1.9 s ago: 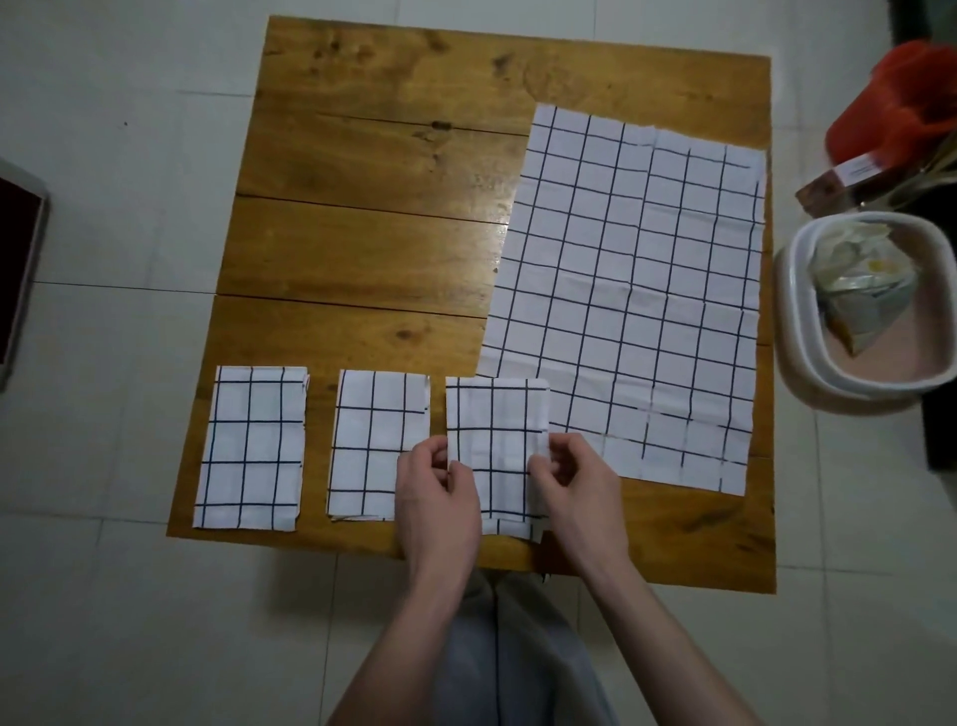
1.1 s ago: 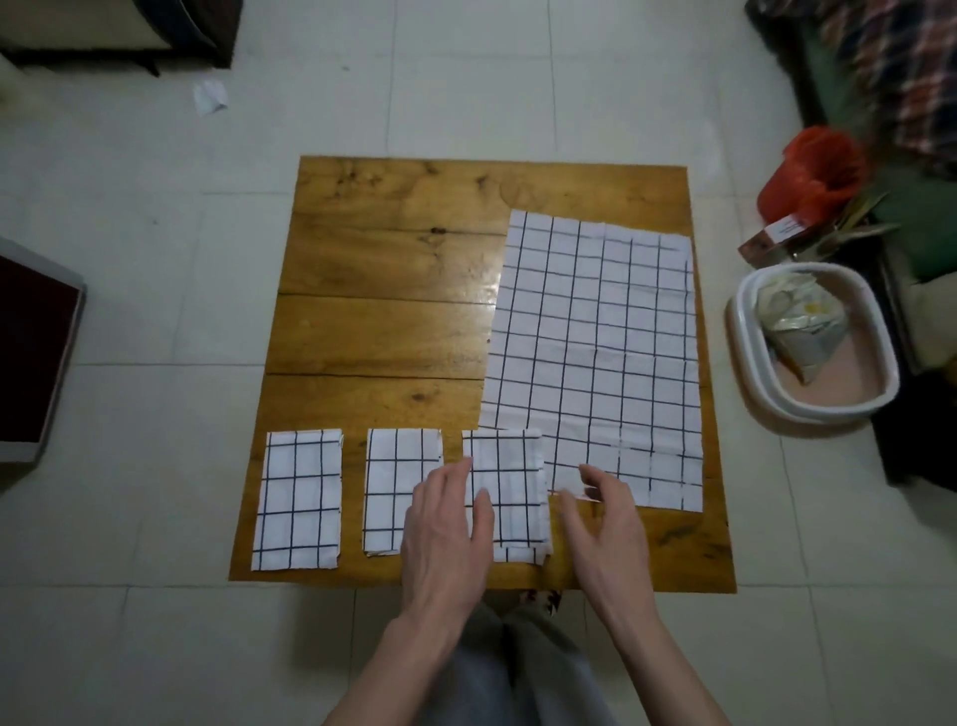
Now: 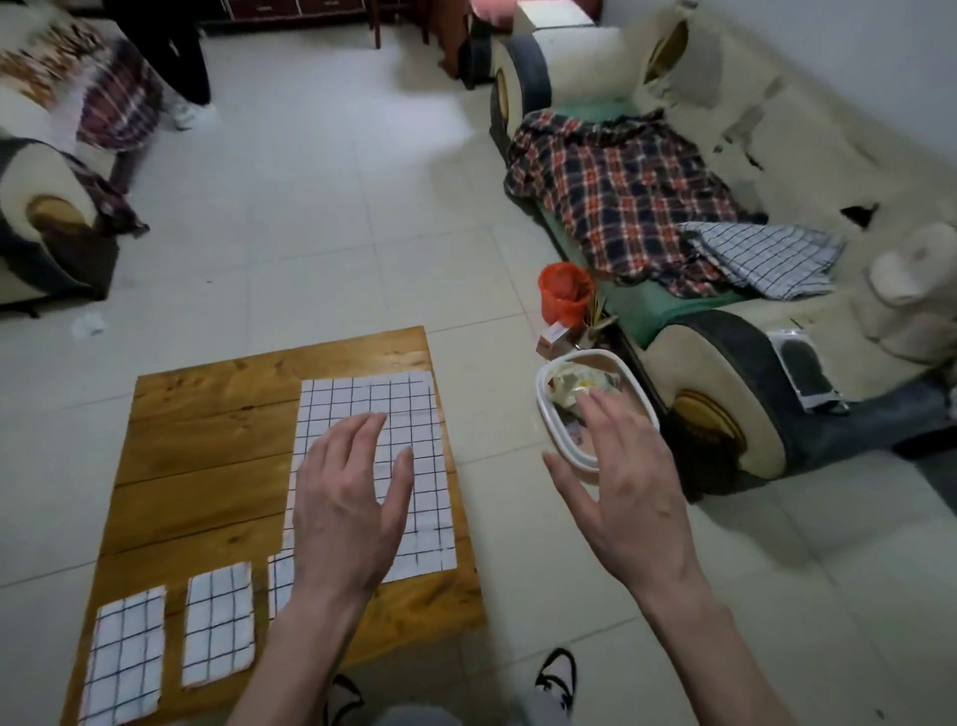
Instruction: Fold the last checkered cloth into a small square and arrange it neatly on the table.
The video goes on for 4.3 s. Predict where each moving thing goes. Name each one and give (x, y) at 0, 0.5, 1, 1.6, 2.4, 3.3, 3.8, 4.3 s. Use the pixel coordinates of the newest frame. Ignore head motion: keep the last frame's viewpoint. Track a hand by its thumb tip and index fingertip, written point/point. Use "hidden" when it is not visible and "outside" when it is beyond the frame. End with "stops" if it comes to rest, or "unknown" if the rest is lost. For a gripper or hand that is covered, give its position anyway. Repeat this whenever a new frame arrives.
white checkered cloth: (380, 467) (380, 467) (380, 467) (380, 467) (380, 467) (372, 464) (365, 423) (349, 415)
left hand: (405, 453)/(379, 419) (507, 378)/(465, 356) (401, 290)/(363, 291) (298, 330)/(263, 343) (306, 383)/(285, 409) (374, 441)/(361, 467) (375, 398)/(358, 421) (365, 395)/(340, 408)
right hand: (553, 450)/(585, 396) (591, 343)/(594, 291) (471, 252)/(463, 216) (307, 270)/(281, 242) (306, 338)/(269, 338) (367, 430)/(340, 441) (361, 388)/(336, 398) (361, 376)/(338, 377)

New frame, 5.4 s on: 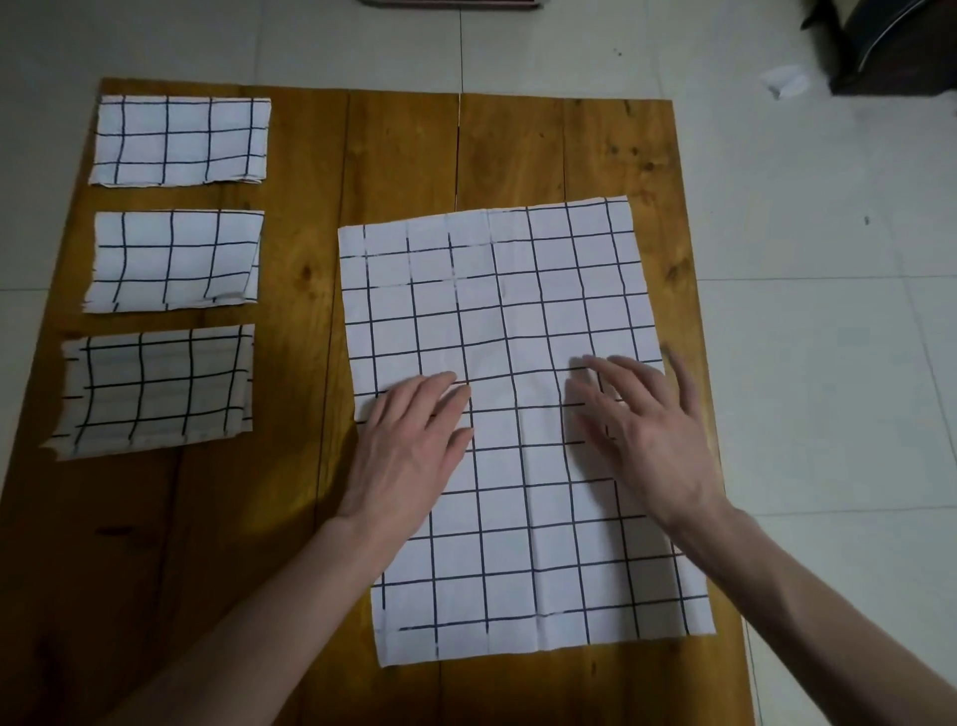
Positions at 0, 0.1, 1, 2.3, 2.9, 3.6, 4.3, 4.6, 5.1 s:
white checkered cloth: (516, 419) (515, 418) (504, 426) (508, 358) (504, 363) (501, 361) stops
left hand: (463, 426)/(459, 389) (462, 423)/(459, 396) (428, 415)/(422, 412) (347, 508)/(397, 448) (480, 535)/(470, 451) (420, 535)/(406, 461) (402, 539)/(371, 466) (403, 535)/(373, 465) (536, 516)/(516, 452)
right hand: (588, 409)/(579, 385) (587, 413)/(583, 397) (599, 404)/(593, 389) (616, 477)/(598, 427) (478, 538)/(493, 454) (490, 541)/(502, 456) (612, 506)/(641, 439) (613, 501)/(639, 438) (625, 457)/(631, 441)

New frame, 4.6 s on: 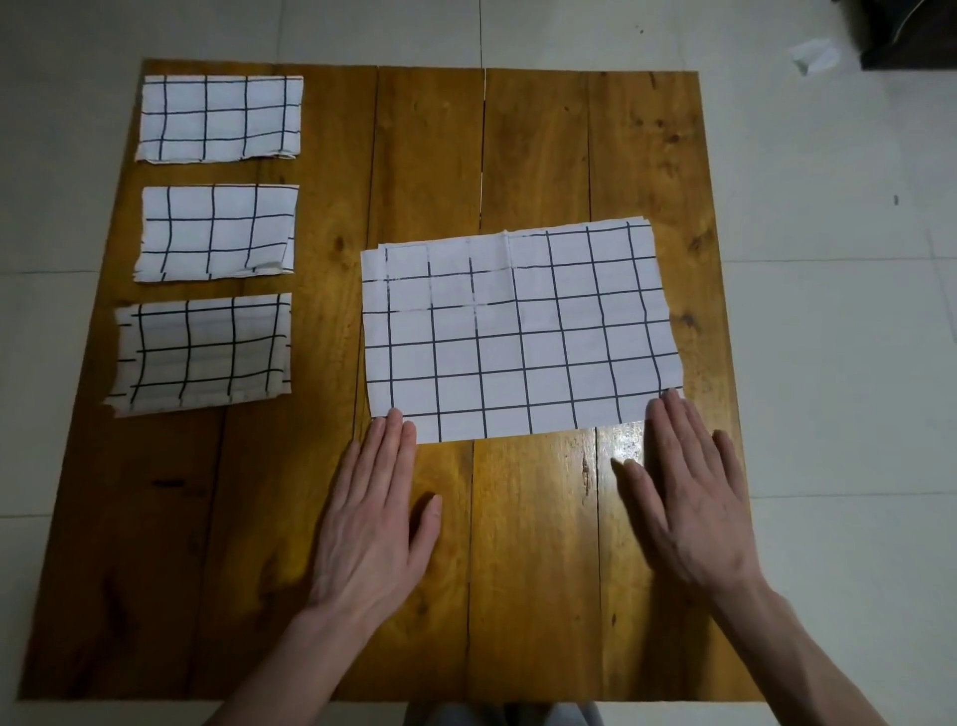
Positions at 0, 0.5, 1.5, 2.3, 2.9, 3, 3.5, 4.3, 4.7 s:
white checkered cloth: (519, 332) (518, 334) (525, 343) (541, 348) (475, 334) (464, 342) (455, 352) (467, 335) (463, 337)
left hand: (433, 491)/(404, 427) (559, 476)/(540, 417) (560, 485)/(542, 425) (574, 435)/(542, 378) (420, 436)/(389, 380) (416, 447)/(385, 382) (393, 454)/(402, 401) (412, 435)/(393, 386) (460, 456)/(448, 396)
right hand: (634, 463)/(660, 404) (646, 420)/(652, 407) (643, 393)/(674, 370) (645, 387)/(630, 357) (460, 414)/(451, 347) (436, 429)/(428, 363) (411, 421)/(415, 376) (515, 398)/(524, 346) (544, 405)/(545, 363)

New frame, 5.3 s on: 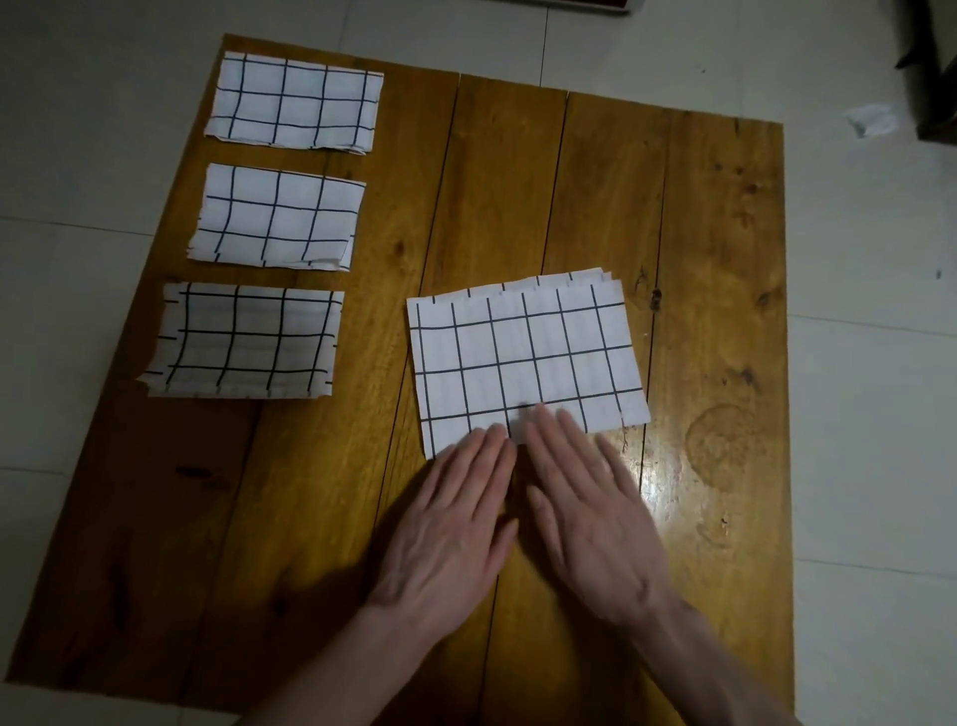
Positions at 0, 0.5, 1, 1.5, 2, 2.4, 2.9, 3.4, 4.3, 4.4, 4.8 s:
white checkered cloth: (526, 359) (524, 361) (521, 361) (518, 365) (517, 360) (519, 359) (529, 374) (599, 395) (545, 398) (546, 398) (541, 392)
left hand: (512, 512)/(501, 442) (508, 510)/(499, 444) (492, 503)/(473, 438) (463, 514)/(443, 448) (522, 487)/(489, 422) (543, 485)/(521, 421) (547, 499)/(525, 433) (609, 521)/(586, 451) (502, 495)/(492, 426) (490, 505)/(499, 433) (492, 503)/(493, 437)
right hand: (536, 487)/(536, 422) (528, 501)/(520, 438) (584, 484)/(581, 424) (610, 474)/(615, 415) (594, 430)/(627, 383) (603, 400)/(660, 375) (620, 417)/(635, 406) (675, 463)/(667, 445) (516, 479)/(527, 416) (512, 487)/(532, 412) (570, 443)/(552, 391)

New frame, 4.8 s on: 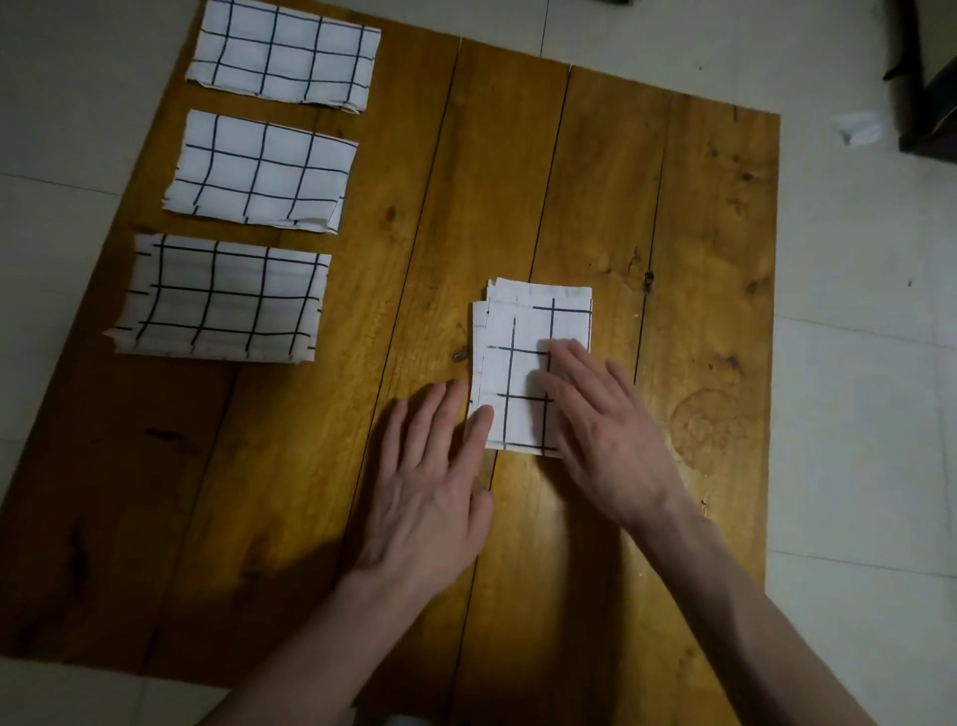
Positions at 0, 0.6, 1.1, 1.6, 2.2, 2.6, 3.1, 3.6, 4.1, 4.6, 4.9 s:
white checkered cloth: (531, 367) (548, 374) (549, 369) (551, 369) (551, 372) (551, 372) (547, 388) (532, 435) (516, 425) (504, 452) hidden
left hand: (476, 477)/(479, 412) (496, 481)/(495, 418) (503, 488)/(498, 416) (497, 479)/(500, 417) (498, 475)/(498, 418) (504, 474)/(499, 419) (499, 474)/(495, 421) (501, 446)/(474, 415) (498, 451)/(456, 413) (372, 426)/(395, 403) unknown
right hand: (558, 419)/(541, 367) (530, 435)/(549, 389) (513, 486)/(526, 421) (512, 490)/(530, 422) (572, 493)/(593, 426) (580, 479)/(605, 425) (564, 389)/(585, 325) (549, 400)/(577, 381) (538, 419)/(533, 404) (546, 396)/(547, 334) unknown

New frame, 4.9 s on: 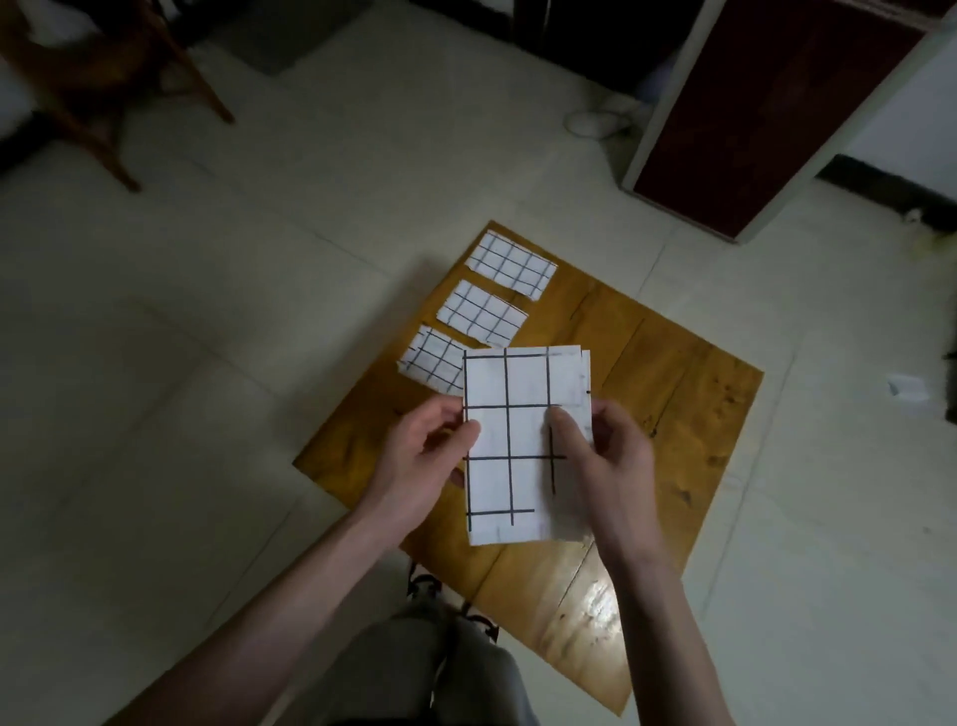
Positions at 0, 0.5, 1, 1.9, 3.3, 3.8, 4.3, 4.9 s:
white checkered cloth: (526, 445) (300, 438) (48, 353) outside (315, 191) (321, 309) (370, 394) (391, 437)
left hand: (476, 428)/(482, 417) (224, 423)/(220, 419) outside outside (333, 157)/(347, 156) (355, 281)/(366, 277) (396, 370)/(405, 373) (412, 414)/(417, 417)
right hand: (560, 417)/(560, 411) (351, 398)/(375, 417) (88, 307)/(102, 308) outside (325, 209)/(330, 209) (309, 340)/(313, 338) (359, 422)/(366, 422) (382, 461)/(388, 464)

